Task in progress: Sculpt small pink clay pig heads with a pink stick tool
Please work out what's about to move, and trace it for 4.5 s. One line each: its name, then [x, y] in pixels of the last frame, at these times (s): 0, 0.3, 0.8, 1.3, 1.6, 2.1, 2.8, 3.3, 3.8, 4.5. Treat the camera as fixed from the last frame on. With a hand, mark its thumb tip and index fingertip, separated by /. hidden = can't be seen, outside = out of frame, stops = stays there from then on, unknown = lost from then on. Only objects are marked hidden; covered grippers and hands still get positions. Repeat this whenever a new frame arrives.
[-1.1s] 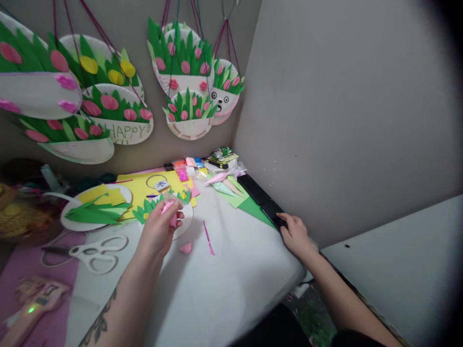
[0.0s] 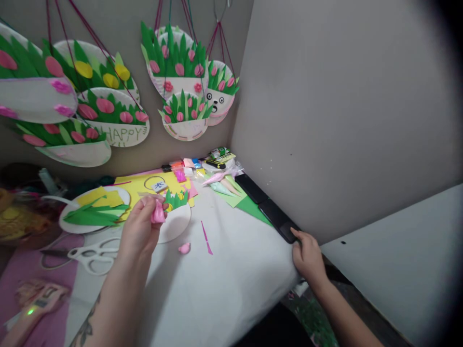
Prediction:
left hand: [158, 196]/[158, 201] [155, 195]/[156, 199] [155, 198]/[148, 202] [148, 194]/[146, 201] stops
right hand: [298, 245]/[293, 232] [297, 243]/[294, 227] [291, 235]/[286, 223] [294, 234]/[290, 223] [292, 234]/[287, 224] [287, 235]/[291, 225] [287, 236]/[290, 226] [285, 236]/[288, 226] [283, 237]/[286, 226] [287, 237]/[291, 229]

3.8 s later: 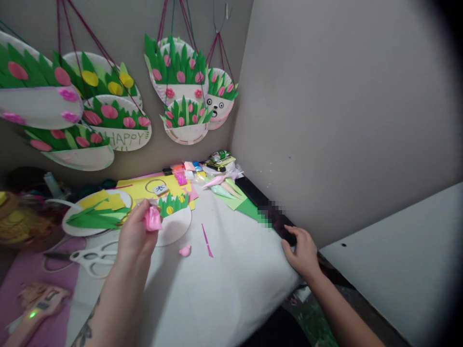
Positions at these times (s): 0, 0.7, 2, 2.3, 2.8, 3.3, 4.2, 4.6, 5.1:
small bag of pink clay: [153, 219] [153, 219] [172, 217] [201, 239] [199, 239] [209, 203] stops
small bag of black clay: [167, 171] [167, 171] [167, 171] [167, 171] [167, 171] [167, 171] [165, 172] [164, 172] [158, 220]
left hand: [150, 200]/[148, 203] [149, 200]/[148, 204] [174, 205]/[174, 208] [207, 226]/[208, 228] [199, 218]/[196, 227] [150, 202]/[152, 203] [131, 203]/[135, 203] [147, 202]/[151, 201] [149, 204]/[154, 203]
right hand: [284, 240]/[287, 229] [288, 240]/[292, 232] [271, 237]/[271, 229] [210, 226]/[209, 228] [206, 220]/[211, 230] [209, 192]/[209, 195] [168, 181]/[167, 176] [167, 180]/[166, 176] [274, 238]/[271, 231]

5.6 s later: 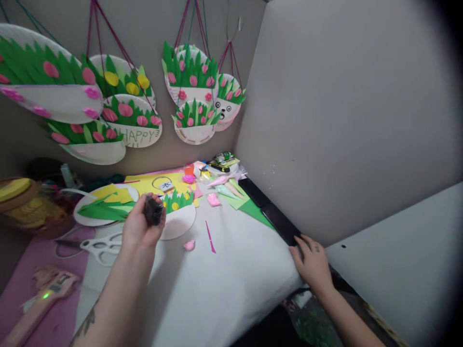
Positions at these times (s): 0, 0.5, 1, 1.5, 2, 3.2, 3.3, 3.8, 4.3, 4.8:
small bag of black clay: [153, 210] [162, 205] [160, 205] [156, 202] [156, 203] [186, 230] [180, 234] [168, 231] [170, 230] [177, 220]
black smartphone: [282, 226] [280, 225] [281, 224] [278, 222] [272, 213] [285, 228] stops
left hand: [147, 197]/[149, 195] [147, 200]/[154, 194] [154, 203]/[153, 195] [150, 199]/[151, 191] [151, 200]/[151, 192] [194, 223]/[191, 221] [188, 225]/[185, 223] [179, 224]/[179, 225] [179, 222]/[177, 220] [177, 218]/[177, 230]
right hand: [292, 247]/[294, 238] [286, 240]/[291, 229] [284, 237]/[292, 226] [279, 233]/[284, 222] [273, 223]/[279, 213] [200, 211]/[199, 212] [189, 216]/[193, 222] [183, 218]/[185, 225] stops

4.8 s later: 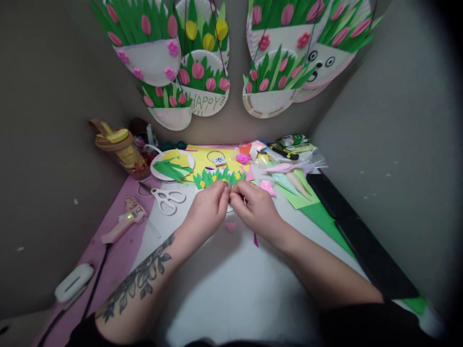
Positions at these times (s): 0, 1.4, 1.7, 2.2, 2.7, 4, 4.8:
pink stick sculpting tool: [255, 238] [255, 238] [258, 234] [351, 196] [258, 228] [244, 210] [231, 219]
small bag of black clay: [226, 193] [219, 191] [216, 193] [220, 225] [217, 238] [221, 241] [221, 242]
left hand: [227, 191]/[225, 203] [226, 195]/[226, 190] [225, 185]/[227, 195] [227, 231]/[228, 213] [225, 249]/[228, 224] [222, 250]/[230, 237] [223, 247]/[231, 242]
right hand: [233, 195]/[237, 204] [259, 195]/[254, 201] [259, 230]/[257, 234] [321, 202]/[310, 208] [244, 235]/[240, 239] [247, 201]/[247, 212] [226, 208]/[236, 217]

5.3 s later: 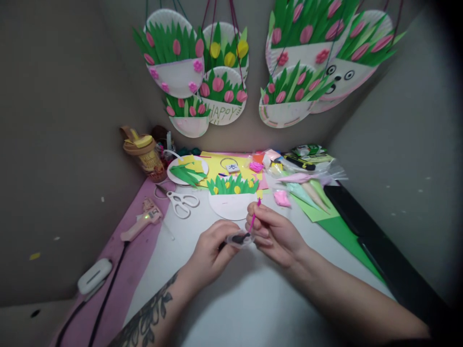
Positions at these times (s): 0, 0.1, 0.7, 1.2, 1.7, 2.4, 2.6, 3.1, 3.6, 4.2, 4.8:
pink stick sculpting tool: [254, 218] [259, 213] [257, 240] [254, 246] [267, 223] [267, 220] [261, 217] [256, 215] [248, 219] [255, 210] [244, 222]
small bag of black clay: [238, 238] [236, 237] [220, 237] [222, 237] [224, 229] [226, 230] [223, 235] [230, 239] [232, 240] [225, 228] [230, 238]
left hand: [239, 244]/[245, 240] [238, 242]/[244, 237] [235, 241]/[234, 228] [233, 242]/[237, 224] [227, 235]/[228, 211] [221, 224]/[224, 219] [219, 225]/[222, 227] [224, 226]/[226, 229] [228, 228]/[229, 233] [217, 221]/[218, 227] [225, 227]/[227, 234]
right hand: [251, 207]/[257, 216] [256, 204]/[261, 212] [257, 253]/[241, 240] [249, 252]/[245, 261] [245, 227]/[260, 232] [244, 222]/[264, 227] [241, 224]/[261, 227] [239, 222]/[255, 224] [239, 228]/[242, 228] [242, 220]/[249, 222] [237, 230]/[237, 228]

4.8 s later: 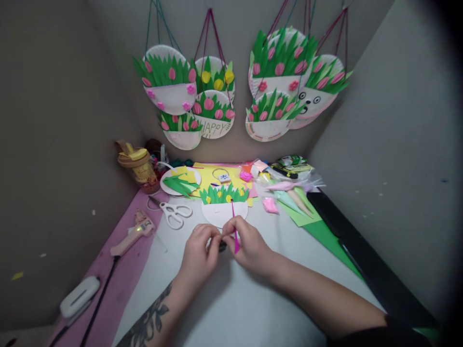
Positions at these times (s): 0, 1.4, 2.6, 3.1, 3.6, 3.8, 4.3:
pink stick sculpting tool: [235, 228] [246, 236] [249, 255] [247, 248] [249, 244] [252, 240] [302, 231]
small bag of black clay: [222, 243] [258, 167] stops
left hand: [218, 235]/[220, 242] [224, 239]/[225, 224] [227, 244]/[225, 237] [223, 240]/[227, 241] [225, 241]/[223, 243] [215, 231]/[215, 248] [223, 235]/[224, 243]
right hand: [229, 237]/[229, 235] [276, 223]/[258, 251] [289, 269]/[247, 271] [281, 241]/[249, 258] [281, 260]/[245, 253] [283, 247]/[250, 248] [326, 229]/[301, 233]

